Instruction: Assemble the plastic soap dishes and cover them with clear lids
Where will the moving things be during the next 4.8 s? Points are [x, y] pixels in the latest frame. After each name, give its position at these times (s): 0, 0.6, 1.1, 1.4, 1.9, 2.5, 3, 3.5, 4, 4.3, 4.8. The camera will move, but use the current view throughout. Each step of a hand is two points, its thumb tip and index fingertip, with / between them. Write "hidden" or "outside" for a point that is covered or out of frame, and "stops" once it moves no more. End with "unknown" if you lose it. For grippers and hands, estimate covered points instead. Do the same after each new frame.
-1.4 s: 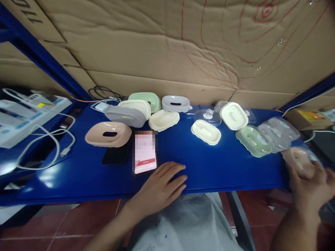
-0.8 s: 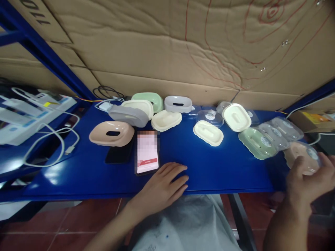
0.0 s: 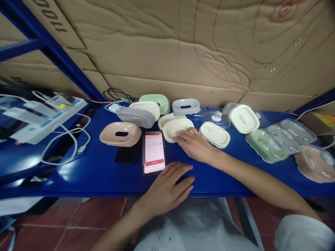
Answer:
cream oval tray: [177, 129] [193, 157] [198, 167] [199, 168] [197, 172] [197, 170] [198, 168] [199, 169] [197, 169] [197, 169] hidden
lavender slotted soap dish shell: [186, 106] [186, 106] [186, 106] [187, 107] [199, 146] [197, 166] [199, 168] [200, 169] [198, 169] [197, 169] [201, 167]
clear lid with sticker: [216, 119] [216, 119] [216, 119] [216, 119] [216, 119] [216, 119] [215, 117] [209, 121] [203, 130] [199, 132] [201, 163]
right hand: [182, 144]/[171, 139] [223, 142]/[220, 134] [224, 125]/[218, 118] [196, 114]/[193, 109] [212, 161]/[202, 155] [209, 185]/[200, 179] [227, 126]/[216, 116] [211, 131]/[208, 120] [205, 140]/[202, 127] [209, 140]/[202, 131] [210, 182]/[207, 172]

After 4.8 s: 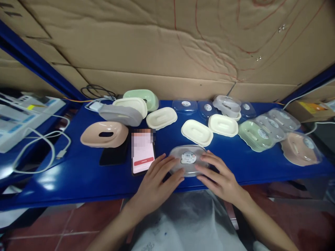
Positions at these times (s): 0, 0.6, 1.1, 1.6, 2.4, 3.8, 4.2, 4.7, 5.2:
lavender slotted soap dish shell: [188, 162] [187, 162] [187, 162] [204, 150] [284, 125] [290, 122] stops
clear lid with sticker: [188, 158] [187, 159] [187, 158] [206, 146] [285, 120] [291, 118] stops
cream oval tray: [197, 132] [197, 132] [197, 132] [197, 132] [197, 132] [188, 159] stops
lavender slotted soap dish shell: [227, 105] [227, 105] [227, 105] [227, 105] [227, 105] [221, 105] [199, 139] [187, 158] [189, 160]
right hand: [200, 176]/[196, 167] [200, 177]/[192, 168] [196, 178]/[189, 166] [216, 164]/[217, 151] [277, 126]/[296, 114] [228, 111]/[225, 106] [213, 154]/[206, 146] [200, 177]/[190, 172] [227, 124]/[228, 107]

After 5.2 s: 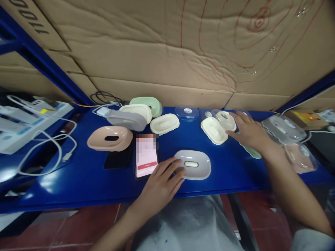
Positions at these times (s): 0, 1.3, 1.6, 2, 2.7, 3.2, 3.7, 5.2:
lavender slotted soap dish shell: [192, 165] [191, 166] [191, 166] [190, 167] [211, 154] [266, 137] [262, 136] [264, 135]
clear lid with sticker: [224, 117] [191, 161] [192, 162] [190, 163] [213, 151] [268, 133] stops
cream oval tray: [214, 130] [214, 130] [214, 130] [214, 130] [214, 130] [214, 130] [214, 130] [185, 151]
right hand: [227, 131]/[228, 115] [199, 181]/[192, 165] [199, 181]/[193, 166] [198, 181]/[192, 166] [219, 170]/[221, 157] [261, 146]/[274, 134] [253, 140]/[261, 130] [202, 150]/[194, 147]

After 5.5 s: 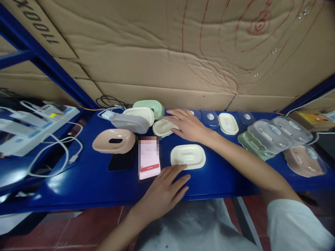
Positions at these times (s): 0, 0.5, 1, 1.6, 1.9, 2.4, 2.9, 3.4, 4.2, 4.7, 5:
cream oval tray: [188, 157] [188, 157] [188, 157] [188, 157] [191, 172] [190, 167] [190, 166] [190, 165] [233, 165] [203, 169] [197, 173]
lavender slotted soap dish shell: [130, 123] [130, 123] [131, 121] [195, 154] [190, 160] [190, 164] [190, 165] [189, 165] [234, 165] [204, 170] [198, 174]
clear lid with sticker: [210, 119] [210, 119] [210, 119] [210, 119] [210, 119] [210, 119] [209, 118] [213, 132] stops
green slotted soap dish shell: [149, 108] [159, 109] [162, 109] stops
left hand: [185, 186]/[190, 178] [185, 188]/[190, 180] [185, 188]/[190, 180] [181, 184]/[189, 175] [179, 178]/[186, 167] [179, 181]/[189, 176] [185, 184]/[190, 174] [185, 183]/[190, 174] [186, 189]/[192, 182] [186, 188]/[195, 178] [188, 189]/[190, 181]
right hand: [173, 129]/[164, 120] [174, 110]/[170, 112] [132, 127]/[138, 118] [204, 142]/[195, 140] [202, 149]/[193, 144] [203, 182]/[193, 170] [204, 138]/[202, 123] [207, 163]/[203, 145] [236, 182]/[233, 171] [218, 180]/[210, 164] [214, 158]/[214, 140]

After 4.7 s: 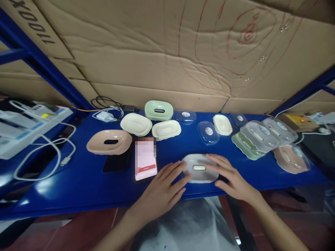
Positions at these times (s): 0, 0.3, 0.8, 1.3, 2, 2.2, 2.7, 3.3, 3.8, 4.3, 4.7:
cream oval tray: [199, 168] [193, 172] [193, 172] [193, 172] hidden hidden hidden hidden hidden hidden hidden
lavender slotted soap dish shell: [200, 168] [194, 172] [193, 170] [193, 169] [192, 169] [192, 169] [204, 158] [205, 127] stops
clear lid with sticker: [208, 132] [208, 134] [208, 142] [204, 148] [193, 166] [194, 167] [205, 155] [206, 125] stops
cream oval tray: [166, 130] [166, 130] [166, 130] [166, 130] [166, 130] [166, 130] [166, 130] [164, 129] [176, 146] stops
green slotted soap dish shell: [159, 110] [159, 110] [159, 110] [159, 110] [159, 110] [159, 110] [159, 110] [159, 110] [158, 111] [179, 135] [180, 146]
left hand: [182, 187]/[191, 177] [184, 187]/[186, 180] [182, 187]/[187, 180] [182, 186]/[187, 180] [180, 184]/[184, 174] [180, 184]/[184, 175] [181, 185]/[186, 177] [182, 187]/[186, 182] [181, 186]/[186, 178] stops
right hand: [214, 178]/[205, 163] [209, 157]/[209, 140] [214, 156]/[212, 146] [216, 161]/[211, 150] [207, 185]/[202, 174] [205, 187]/[201, 175] [211, 172]/[211, 162] [182, 138]/[177, 129] [168, 122]/[167, 116] [190, 142]/[188, 141] [191, 161]/[181, 153]

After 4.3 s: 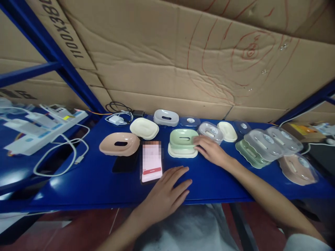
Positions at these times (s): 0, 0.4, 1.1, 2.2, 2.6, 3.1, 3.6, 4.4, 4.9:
cream oval tray: [182, 151] [182, 151] [193, 173] [190, 172] [194, 178] [191, 174] hidden hidden hidden
green slotted soap dish shell: [184, 139] [186, 150] [192, 169] [191, 172] [195, 179] [192, 175] [191, 179] [204, 145] [205, 133]
clear lid with sticker: [189, 122] [189, 122] [189, 122] [187, 125] [191, 151] [194, 159] [193, 175] [205, 143] [205, 130]
left hand: [186, 190]/[192, 182] [184, 188]/[191, 179] [186, 186]/[189, 180] [187, 188]/[189, 183] [189, 194]/[190, 191] [186, 190]/[188, 185] [187, 192]/[191, 181] [185, 190]/[189, 177] [118, 156]/[120, 143]
right hand: [195, 147]/[193, 146] [196, 166]/[186, 157] [206, 187]/[196, 178] [192, 134]/[186, 126] [195, 161]/[189, 148] [201, 175]/[194, 157] [197, 195]/[189, 179] [209, 159]/[205, 145] [209, 145]/[205, 131]

